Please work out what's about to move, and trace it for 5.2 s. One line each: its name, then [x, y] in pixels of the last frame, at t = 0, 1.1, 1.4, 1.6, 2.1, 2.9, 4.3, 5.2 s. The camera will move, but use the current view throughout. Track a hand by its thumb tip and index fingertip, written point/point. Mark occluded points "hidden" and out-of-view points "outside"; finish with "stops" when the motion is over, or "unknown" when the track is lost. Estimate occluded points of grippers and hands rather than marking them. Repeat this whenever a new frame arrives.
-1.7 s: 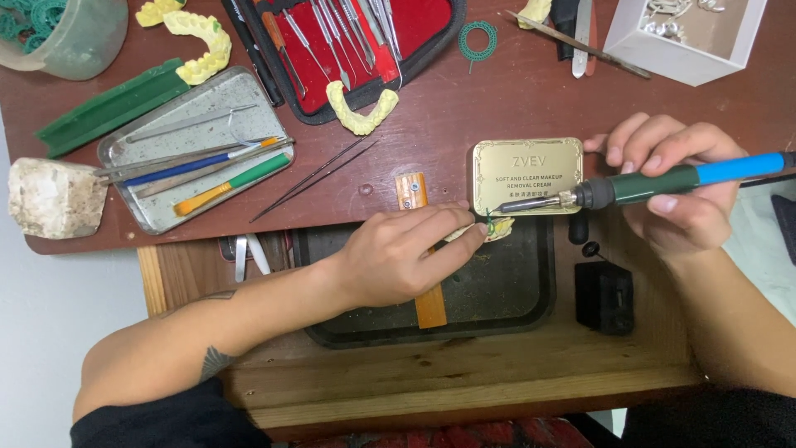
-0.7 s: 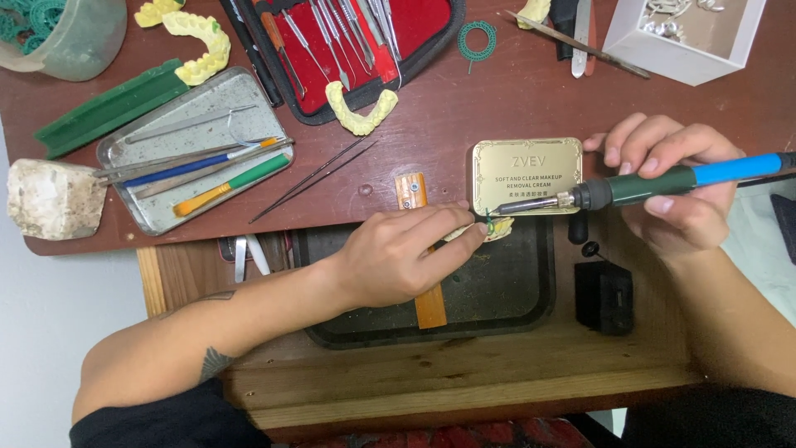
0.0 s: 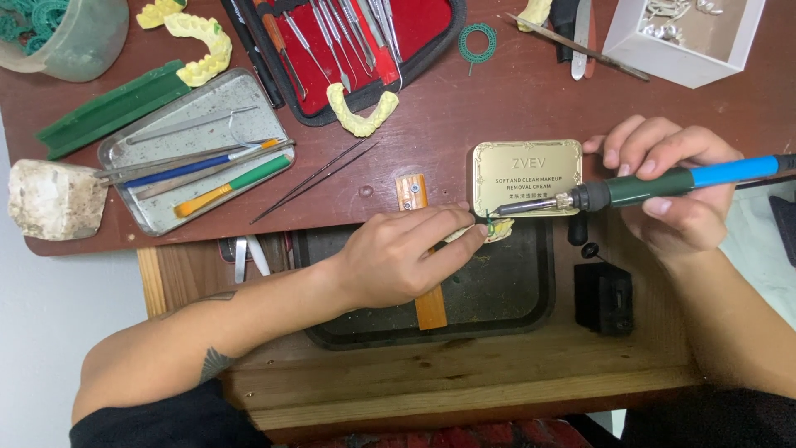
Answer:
green and blue soldering iron: [638, 188] [647, 182] [644, 183] [645, 183] [645, 183] [644, 183] [652, 178] [651, 177]
right hand: [647, 203]/[646, 175] [666, 200]/[659, 168] [665, 199]/[657, 169] [663, 199]/[655, 169] [664, 200]/[656, 170] [663, 199]/[658, 170] [670, 194]/[667, 162] [668, 194]/[666, 163]

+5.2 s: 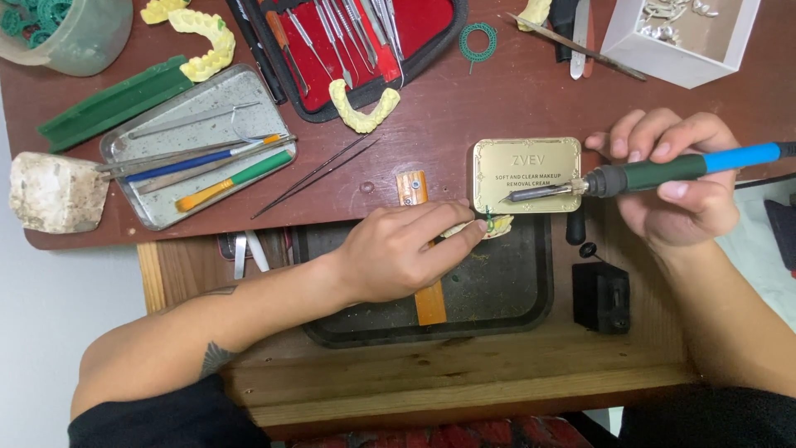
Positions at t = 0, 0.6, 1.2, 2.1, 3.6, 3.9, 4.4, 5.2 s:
green and blue soldering iron: [649, 174] [651, 174] [675, 154] [686, 141] [690, 144] [691, 146] [691, 145] [683, 143]
right hand: [666, 190]/[663, 159] [667, 190]/[663, 160] [701, 166]/[689, 137] [712, 154]/[699, 125] stops

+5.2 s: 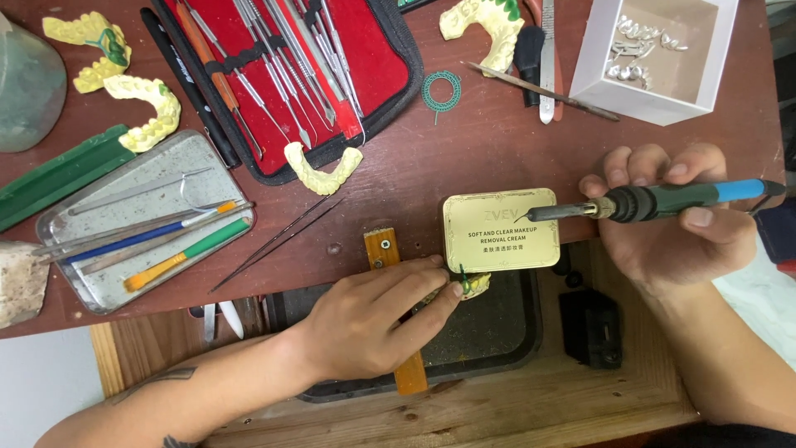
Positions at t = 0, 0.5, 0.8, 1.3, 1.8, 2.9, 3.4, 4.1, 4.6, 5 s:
yellow dental cast with green wax and red mark: [464, 286] [465, 286] [464, 285] [468, 290] [465, 292] [473, 319] [472, 325] [401, 387] [377, 432] outside
left hand: [445, 298]/[449, 294] [446, 297]/[450, 293] [446, 297]/[450, 292] [450, 298]/[453, 291] [447, 301]/[453, 294] [451, 344]/[459, 333] [436, 367]/[453, 345] [360, 399]/[362, 416] [346, 412]/outside outside

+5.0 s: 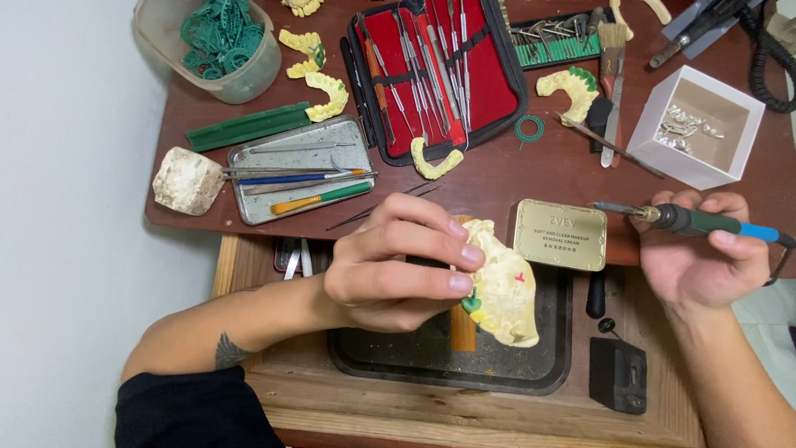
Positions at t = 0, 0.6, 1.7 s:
yellow dental cast with green wax and red mark: [501, 285] [502, 303] [503, 298]
left hand: [466, 281]/[465, 280] [476, 285]/[468, 287] [473, 307]/[496, 243]

